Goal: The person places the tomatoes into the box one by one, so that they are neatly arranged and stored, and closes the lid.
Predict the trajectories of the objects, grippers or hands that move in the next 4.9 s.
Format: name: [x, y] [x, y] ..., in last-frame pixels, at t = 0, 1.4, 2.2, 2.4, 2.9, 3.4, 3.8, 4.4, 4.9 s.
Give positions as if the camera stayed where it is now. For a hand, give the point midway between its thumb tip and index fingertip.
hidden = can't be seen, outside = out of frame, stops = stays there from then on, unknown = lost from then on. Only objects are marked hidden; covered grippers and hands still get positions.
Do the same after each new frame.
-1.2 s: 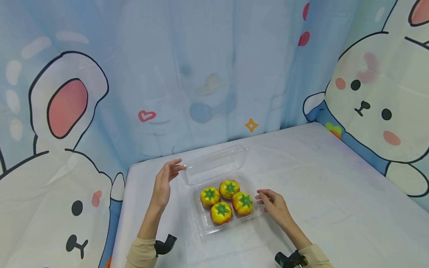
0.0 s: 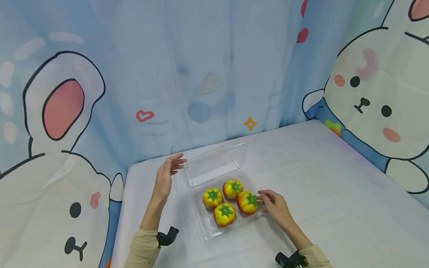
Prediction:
clear plastic box with hinged lid: [225, 191] [224, 192] [224, 192] [224, 194] [225, 197] [226, 198] stops
left hand: [190, 156] [193, 159] [192, 165] [192, 167] [194, 172] [197, 174] [198, 176] stops

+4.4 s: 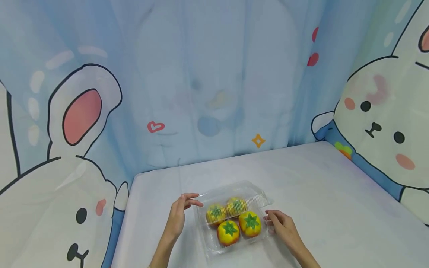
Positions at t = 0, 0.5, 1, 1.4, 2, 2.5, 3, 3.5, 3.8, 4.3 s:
left hand: [204, 192] [206, 194] [206, 196] [206, 198] [207, 201] [208, 203] stops
right hand: [278, 210] [278, 209] [278, 209] [279, 209] [280, 209] [281, 210] [281, 210] [280, 213] [280, 216] [280, 219]

